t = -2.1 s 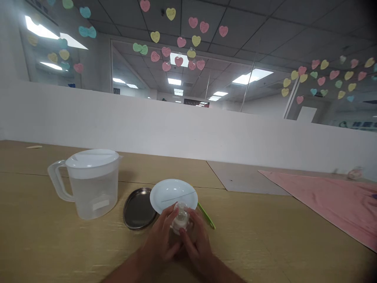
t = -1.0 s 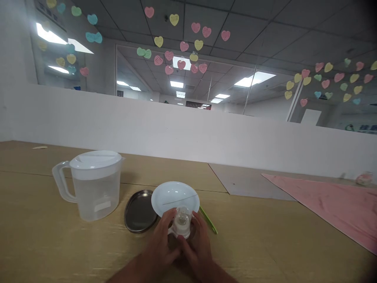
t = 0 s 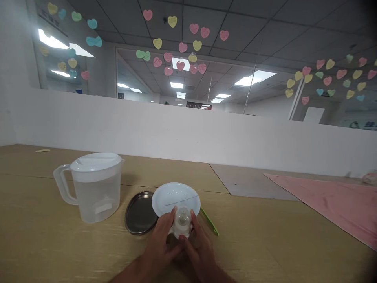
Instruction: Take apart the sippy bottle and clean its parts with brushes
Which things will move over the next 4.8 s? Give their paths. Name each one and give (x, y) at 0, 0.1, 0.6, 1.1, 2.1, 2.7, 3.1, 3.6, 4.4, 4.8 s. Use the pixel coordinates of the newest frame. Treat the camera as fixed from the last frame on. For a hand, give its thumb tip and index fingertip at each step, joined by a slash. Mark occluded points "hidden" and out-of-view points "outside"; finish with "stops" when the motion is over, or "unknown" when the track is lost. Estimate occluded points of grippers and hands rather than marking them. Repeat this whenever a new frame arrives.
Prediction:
clear plastic bottle cap: (183, 217) (183, 217) (183, 217) (185, 212) (184, 203) (183, 206) stops
left hand: (182, 241)/(176, 210) (182, 241)/(176, 210) (182, 243)/(174, 208) (179, 242)/(175, 218) (179, 241)/(174, 205) (179, 241)/(175, 208) (180, 241)/(175, 206) (182, 240)/(176, 206) (177, 235)/(175, 206) (177, 236)/(175, 207)

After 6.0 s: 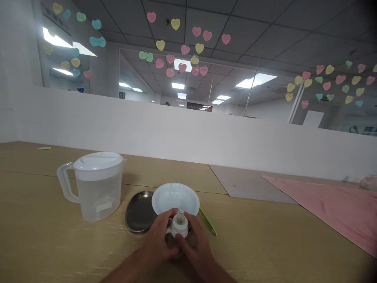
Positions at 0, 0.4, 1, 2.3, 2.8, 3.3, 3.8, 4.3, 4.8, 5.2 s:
sippy bottle body with white handles: (178, 237) (180, 238) (179, 239) hidden hidden (185, 241) (179, 243) (181, 243) (171, 240) (175, 238)
clear plastic bottle cap: (180, 208) (172, 205) stops
white screw collar ring: (180, 225) (183, 226) (184, 228) hidden hidden (187, 233) (184, 231) (185, 230) (172, 226) (184, 216)
translucent silicone nipple: (181, 219) (184, 219) (185, 220) hidden hidden (188, 225) (186, 223) (187, 221) (174, 218) (188, 212)
thin wire straw brush: hidden hidden hidden hidden hidden hidden (199, 195) (183, 200) (170, 202) (170, 202)
left hand: (175, 243)/(176, 211) (180, 246)/(177, 206) (183, 246)/(178, 208) unknown
right hand: (179, 235)/(181, 214) (181, 233)/(185, 219) (199, 218)/(196, 206) (174, 176)/(175, 174) (174, 177)/(175, 175) (192, 184)/(194, 182) (204, 183)/(204, 179) (196, 199)/(193, 197) (179, 212)/(178, 206) (191, 208)/(195, 195)

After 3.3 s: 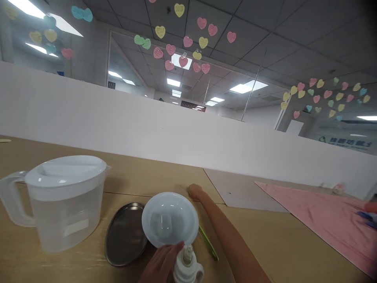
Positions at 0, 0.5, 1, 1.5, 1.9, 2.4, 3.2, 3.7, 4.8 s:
sippy bottle body with white handles: (184, 278) outside outside (166, 280) (173, 278) (176, 274) stops
white screw collar ring: (186, 266) (184, 267) (185, 265) (170, 265) (185, 248) (199, 231) (215, 245) (208, 236) (217, 235)
translucent silicone nipple: (187, 254) (187, 253) (187, 252) (173, 252) (190, 241) (204, 230) (215, 265) (212, 250) hidden
thin wire straw brush: hidden (198, 210) (182, 219) (171, 231) stops
left hand: (180, 275)/(183, 246) outside/(184, 246) outside/(182, 245) (175, 270)/(170, 237) (180, 274)/(174, 238) (181, 279)/(175, 243) (181, 281)/(175, 242) (180, 282)/(176, 243) (180, 280)/(178, 247)
right hand: (187, 192)/(189, 188) (203, 195)/(202, 189) (196, 217)/(192, 212) (180, 246)/(177, 232) (194, 236)/(199, 217) (208, 220)/(203, 229) (209, 241)/(220, 237) (205, 232)/(202, 228) (223, 226)/(220, 221)

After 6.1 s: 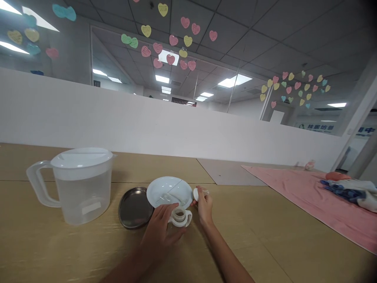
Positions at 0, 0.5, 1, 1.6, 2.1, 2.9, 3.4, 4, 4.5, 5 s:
white screw collar ring: (196, 194) (193, 197) (200, 194) (197, 196) (189, 199) (190, 197) (200, 194) (202, 194) (198, 193) (196, 193)
translucent silicone nipple: (204, 193) (202, 194) (201, 194) (195, 195) (193, 198) (197, 196) (204, 193) (206, 194) (198, 191) (196, 190)
right hand: (199, 187)/(196, 189) (197, 188)/(191, 192) (195, 192)/(199, 186) (190, 194)/(194, 192) (188, 192)/(188, 192) (194, 191)/(190, 193) (209, 189)/(201, 189) (203, 192)/(207, 193) (195, 192)/(196, 187) (195, 193)/(194, 185)

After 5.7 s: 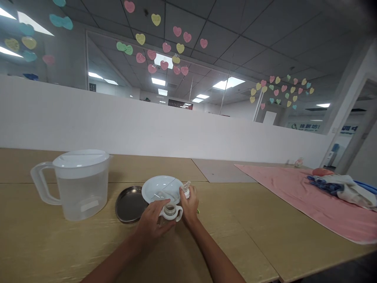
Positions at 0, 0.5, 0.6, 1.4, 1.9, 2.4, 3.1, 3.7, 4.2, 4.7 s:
white screw collar ring: (186, 192) (185, 192) (184, 192) (187, 191) (185, 193) (180, 191) (175, 196) (166, 195) stops

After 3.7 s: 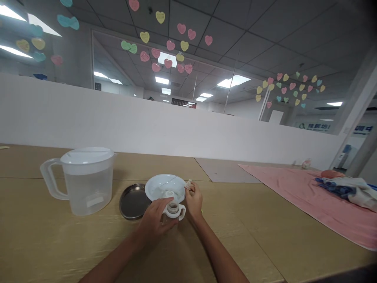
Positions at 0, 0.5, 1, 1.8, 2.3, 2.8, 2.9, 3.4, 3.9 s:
translucent silicone nipple: (189, 184) (187, 182) (185, 182) (187, 182) (175, 183) (174, 185) (174, 185) hidden hidden
right hand: (187, 187)/(187, 184) (185, 187)/(186, 190) (185, 188)/(186, 189) (186, 182)/(187, 182) (171, 179)/(171, 180) (171, 185)/(173, 187) (171, 183)/(173, 186) (170, 183)/(169, 184) (173, 185)/(170, 185)

